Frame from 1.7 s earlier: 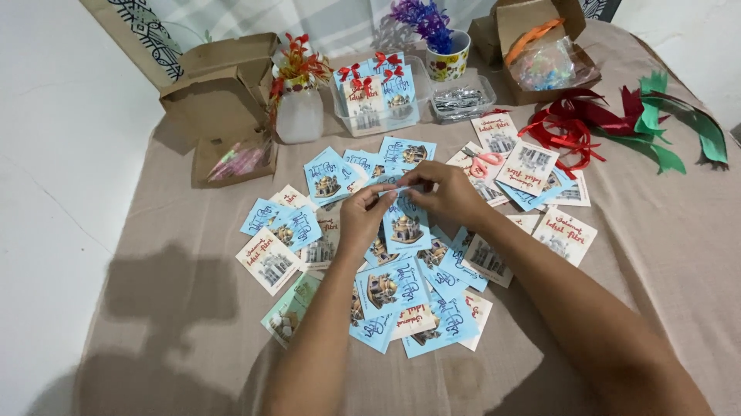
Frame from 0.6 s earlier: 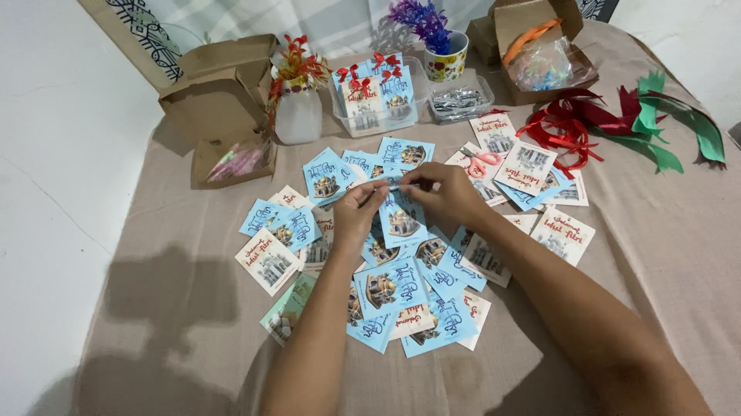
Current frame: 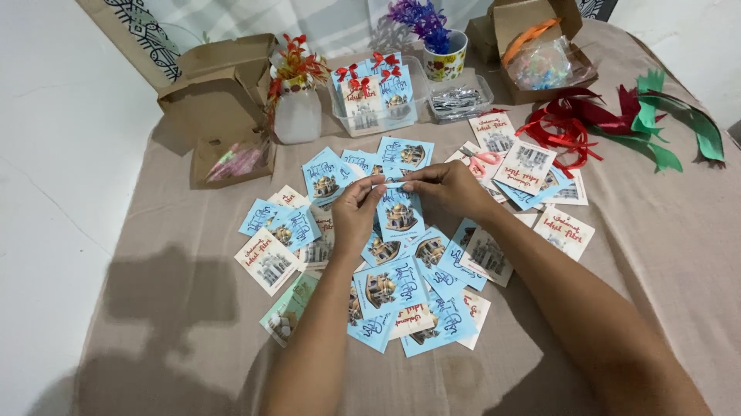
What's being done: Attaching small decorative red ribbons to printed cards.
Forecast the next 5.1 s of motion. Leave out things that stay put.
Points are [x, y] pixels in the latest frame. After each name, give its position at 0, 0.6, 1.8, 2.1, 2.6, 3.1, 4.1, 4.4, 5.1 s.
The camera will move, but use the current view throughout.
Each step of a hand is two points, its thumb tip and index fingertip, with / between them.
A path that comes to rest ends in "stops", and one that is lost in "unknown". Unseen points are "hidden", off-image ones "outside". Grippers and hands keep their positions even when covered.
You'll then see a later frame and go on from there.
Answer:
left hand: [381, 186]/[383, 177] [386, 189]/[385, 179] [394, 195]/[392, 187] [394, 195]/[391, 185] [386, 190]/[385, 186] [384, 189]/[384, 186] [389, 191]/[387, 179] stops

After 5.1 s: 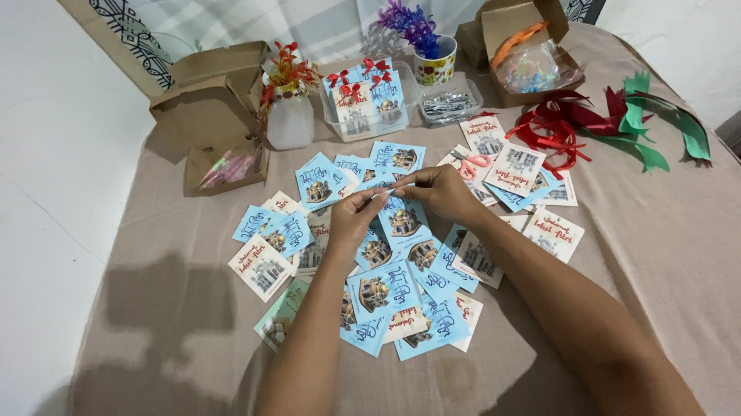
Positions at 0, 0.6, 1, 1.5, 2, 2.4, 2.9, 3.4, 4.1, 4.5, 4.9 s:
light blue printed greeting card: [404, 218] [404, 218] [401, 219] [402, 221] [403, 216] [398, 230] [385, 167] [371, 163] [364, 164] [361, 162] [351, 163]
small pink scissors: [468, 163] [468, 163] [468, 163] [468, 163] [468, 163] [468, 163] [468, 163] [468, 163] [466, 167] [465, 168] [424, 167]
left hand: [383, 197]/[384, 192] [384, 197]/[383, 191] [380, 195]/[382, 192] [383, 196]/[384, 195] [379, 193]/[382, 197] [385, 197]/[389, 204] [374, 190]/[377, 184] [387, 193]/[384, 208] [378, 192]/[380, 199] [376, 190]/[380, 196] [369, 186]/[374, 193]
right hand: [399, 192]/[395, 187] [399, 191]/[395, 186] [396, 201]/[391, 187] [401, 193]/[396, 194] [404, 184]/[400, 186] [405, 203]/[400, 200] [417, 164]/[414, 165] [394, 186]/[395, 190] [434, 166]/[427, 151] [466, 175]/[471, 162] [426, 179]/[418, 166]

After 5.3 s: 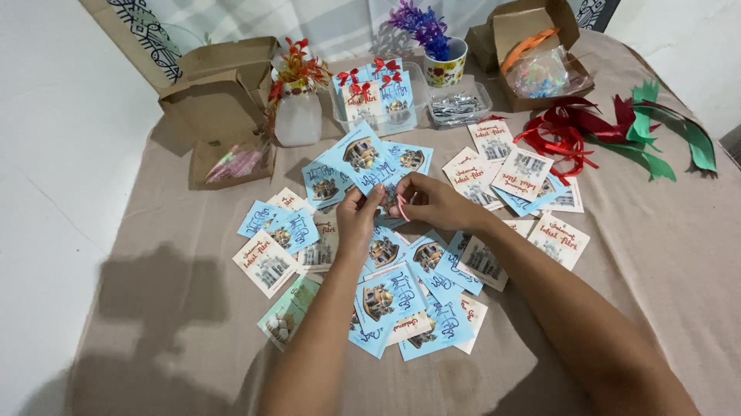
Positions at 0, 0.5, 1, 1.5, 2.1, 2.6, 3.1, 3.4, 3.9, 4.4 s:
light blue printed greeting card: [365, 159] [371, 158] [371, 158] [369, 158] [367, 158] [357, 159] [368, 157] [366, 166] [383, 178] [378, 175]
small pink scissors: [401, 206] [401, 205] [401, 204] [401, 205] [401, 204] [407, 203] [440, 187] [459, 177] [489, 162] [489, 162]
left hand: [380, 186]/[384, 193] [383, 187]/[387, 196] [383, 186]/[387, 195] [381, 186]/[386, 195] [380, 186]/[385, 195] [378, 182]/[385, 195] [374, 187]/[383, 190] [382, 188]/[388, 198] [401, 192]/[396, 213] [383, 184]/[383, 203]
right hand: [399, 212]/[399, 198] [397, 211]/[398, 199] [395, 211]/[397, 198] [397, 209]/[398, 198] [398, 207]/[399, 197] [405, 208]/[403, 192] [474, 171]/[471, 169] [465, 175]/[461, 167] [405, 193]/[411, 198] [411, 176]/[408, 181]

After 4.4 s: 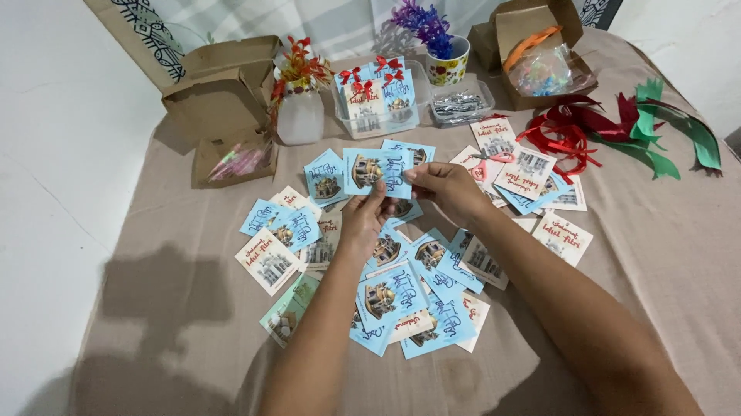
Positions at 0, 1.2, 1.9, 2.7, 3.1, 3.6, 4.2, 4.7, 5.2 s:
light blue printed greeting card: [377, 173] [416, 235] [413, 207] stops
short thin red ribbon: hidden hidden hidden hidden hidden hidden hidden [500, 154] [423, 202]
left hand: [383, 183]/[383, 201] [408, 203]/[403, 199] [390, 194]/[381, 178] [393, 203]/[388, 189] [393, 201]/[391, 189] [392, 201]/[391, 192] [392, 202]/[391, 192] [403, 196]/[401, 189] [422, 211]/[413, 200]
right hand: [411, 174]/[408, 179] [423, 204]/[421, 208] [542, 99]/[539, 97] [584, 147]/[574, 138] [586, 125]/[590, 115] [598, 113]/[610, 102] [601, 111]/[609, 96] [508, 141]/[497, 131] [427, 191]/[420, 183]

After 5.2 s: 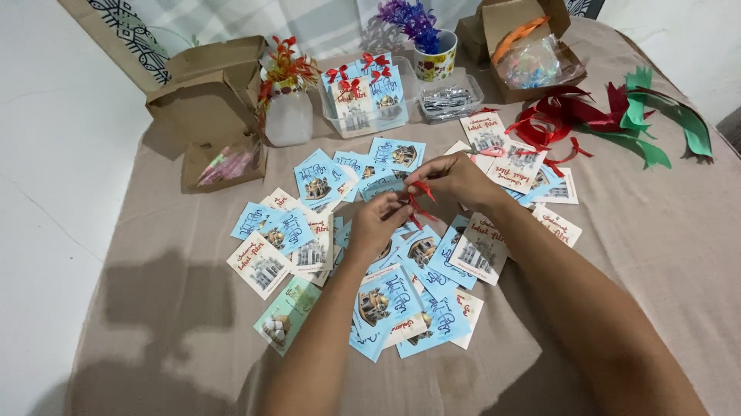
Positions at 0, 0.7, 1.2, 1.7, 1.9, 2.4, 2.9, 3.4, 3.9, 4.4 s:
short thin red ribbon: [415, 201] [408, 195] [410, 184] [406, 178] [410, 181] [412, 185] [409, 186] [408, 188] [404, 191] [402, 183]
bunch of thin red ribbons: [541, 129] [541, 129] [541, 129] [541, 129] [541, 129] [541, 129] [541, 129] [523, 130] [536, 134] [536, 134]
left hand: [414, 210]/[405, 199] [414, 208]/[407, 198] [402, 198]/[405, 198] [396, 197]/[396, 190] [398, 198]/[397, 194] [399, 199]/[399, 197] [401, 200]/[404, 201] [397, 196]/[400, 196] [393, 195]/[395, 190] [386, 195]/[385, 187]
right hand: [418, 190]/[411, 182] [419, 181]/[412, 174] [498, 118]/[493, 124] [493, 123]/[499, 116] [478, 131]/[478, 123] [411, 191]/[410, 184] [409, 185]/[404, 179] [542, 116]/[542, 105] [452, 133]/[446, 140] [416, 187]/[412, 188]

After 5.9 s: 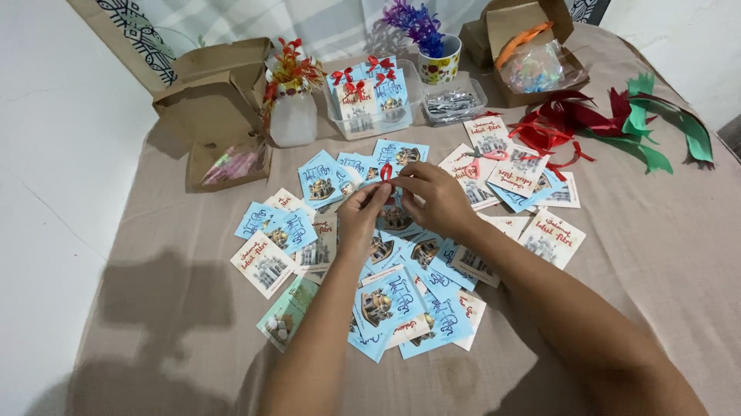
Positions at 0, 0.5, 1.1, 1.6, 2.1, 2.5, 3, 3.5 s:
right hand: [402, 189]/[391, 182] [402, 190]/[396, 178] [398, 194]/[397, 183] [398, 190]/[397, 187] stops

